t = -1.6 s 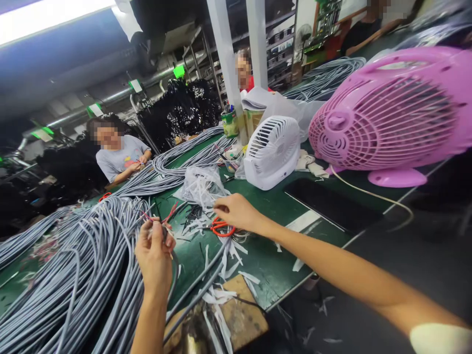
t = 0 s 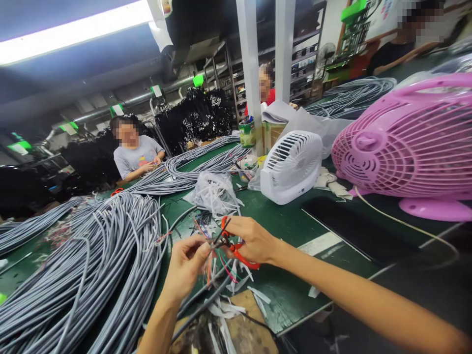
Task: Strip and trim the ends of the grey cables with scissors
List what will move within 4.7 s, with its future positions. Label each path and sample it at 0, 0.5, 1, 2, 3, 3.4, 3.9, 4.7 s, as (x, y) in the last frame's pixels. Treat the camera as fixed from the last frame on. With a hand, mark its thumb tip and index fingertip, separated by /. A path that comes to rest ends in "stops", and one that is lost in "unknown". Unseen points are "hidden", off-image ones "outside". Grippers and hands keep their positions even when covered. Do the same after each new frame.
red-handled scissors: (233, 246) (233, 246) (237, 240) (242, 221) (257, 216) stops
grey cable: (198, 254) (199, 253) (199, 251) (221, 277) (221, 277) hidden hidden hidden
grey cable: hidden hidden hidden hidden (211, 236) (221, 239) stops
thin black sleeve: hidden hidden hidden hidden (241, 202) (243, 216) (248, 219) (246, 223)
left hand: (215, 242)/(213, 250) (215, 241)/(206, 244) (212, 238)/(204, 243) (173, 247)/(174, 240) (216, 234)/(218, 231) (225, 239)/(228, 234) (222, 239)/(228, 236) (221, 242)/(227, 235)
right hand: (224, 242)/(224, 243) (227, 239)/(230, 244) (224, 233)/(236, 244) (240, 214)/(242, 215) (229, 203)/(227, 209) (222, 217)/(226, 228) (222, 220)/(226, 230) (221, 223)/(224, 231)

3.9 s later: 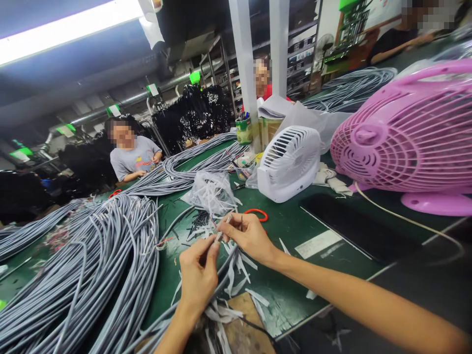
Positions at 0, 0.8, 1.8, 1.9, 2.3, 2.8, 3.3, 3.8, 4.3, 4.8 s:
grey cable: (214, 245) (213, 246) (214, 243) (210, 240) (204, 239) (208, 238) (208, 238) (209, 240) (213, 244) (215, 243)
left hand: (217, 242)/(223, 239) (216, 246)/(222, 238) (219, 243)/(222, 239) (213, 241)/(216, 234) (208, 238)/(210, 231) (214, 241)/(214, 234) (213, 240)/(215, 235) (209, 240)/(216, 244) (222, 244)/(225, 258) (224, 245)/(228, 256)
right hand: (215, 224)/(221, 233) (214, 228)/(219, 235) (215, 222)/(220, 234) (215, 221)/(218, 229) (212, 234)/(216, 248) (214, 235)/(217, 251) (215, 239)/(216, 250) (215, 241)/(220, 254) (216, 235)/(223, 245) (218, 234)/(227, 247)

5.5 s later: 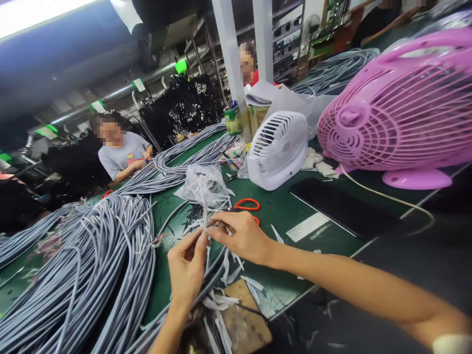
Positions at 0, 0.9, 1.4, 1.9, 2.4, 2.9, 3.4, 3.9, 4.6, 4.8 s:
grey cable: (204, 233) (206, 234) (194, 231) (198, 234) (194, 229) (197, 235) stops
left hand: (207, 235)/(208, 228) (205, 231)/(209, 229) (195, 236)/(197, 229) (197, 239)/(201, 231) (192, 228)/(199, 228) (195, 237)/(202, 233) (198, 240)/(205, 230) (201, 239)/(207, 235) (197, 238)/(200, 230) (197, 237)/(199, 230)
right hand: (209, 223)/(212, 232) (208, 259)/(212, 272) (205, 229)/(204, 240) (205, 229)/(216, 247) (209, 232)/(211, 242) (206, 230)/(211, 239) (207, 231)/(213, 246) (207, 229)/(212, 245) (209, 227)/(209, 233) (209, 227)/(210, 234)

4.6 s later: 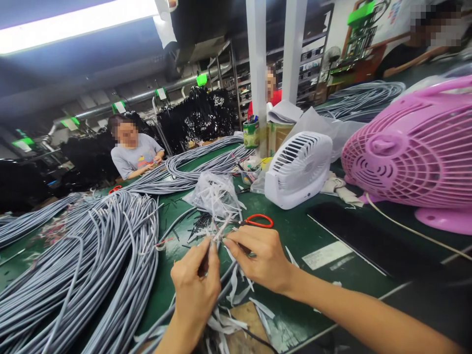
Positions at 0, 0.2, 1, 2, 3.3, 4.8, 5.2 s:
grey cable: (213, 242) (214, 242) (206, 239) (217, 244) (213, 241) (214, 258) (207, 244)
left hand: (213, 248)/(215, 239) (213, 247)/(215, 239) (210, 236)/(215, 241) (218, 246)/(224, 252) (218, 242)/(223, 253) (219, 253)/(224, 258) (205, 247)/(209, 241)
right hand: (228, 238)/(225, 245) (228, 239)/(226, 246) (225, 275)/(227, 293) (223, 238)/(225, 258) (221, 224)/(224, 234) (228, 283)/(219, 290) (226, 235)/(222, 241)

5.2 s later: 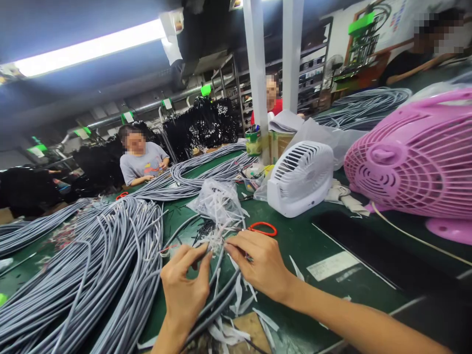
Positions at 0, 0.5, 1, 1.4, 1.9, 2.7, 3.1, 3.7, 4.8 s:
grey cable: (209, 251) (214, 251) (218, 252) (219, 254) (219, 252) (219, 250) (220, 253) (216, 262) (223, 255)
left hand: (207, 253)/(211, 247) (210, 254)/(215, 250) (217, 256)/(224, 251) (218, 257)/(224, 253) (219, 257)/(221, 247) (219, 255)/(222, 247) (221, 258)/(229, 252) (223, 258)/(208, 265) (233, 259)/(222, 249)
right hand: (228, 242)/(223, 247) (227, 246)/(224, 250) (219, 243)/(228, 262) (225, 240)/(231, 255) (227, 244)/(226, 258) (233, 237)/(232, 247) (232, 242)/(231, 250) (225, 257)/(221, 218) (231, 246)/(225, 248)

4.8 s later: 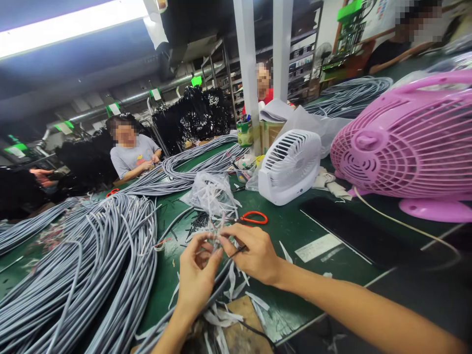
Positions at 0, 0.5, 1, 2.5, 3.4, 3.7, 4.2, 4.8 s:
grey cable: (215, 246) (212, 244) (211, 246) (209, 247) (202, 254) (210, 238) (207, 242) (208, 244)
left hand: (225, 249)/(215, 240) (219, 243)/(213, 242) (216, 245)/(212, 237) (213, 245)/(213, 260) (200, 227)/(201, 245) (213, 239)/(211, 240) (209, 242)/(209, 235) (209, 247)/(207, 230)
right hand: (223, 236)/(217, 238) (224, 235)/(221, 238) (218, 248)/(218, 251) (214, 245)/(213, 241) (214, 242)/(216, 244) (215, 229)/(218, 226) (230, 216)/(232, 212) (223, 232)/(221, 238)

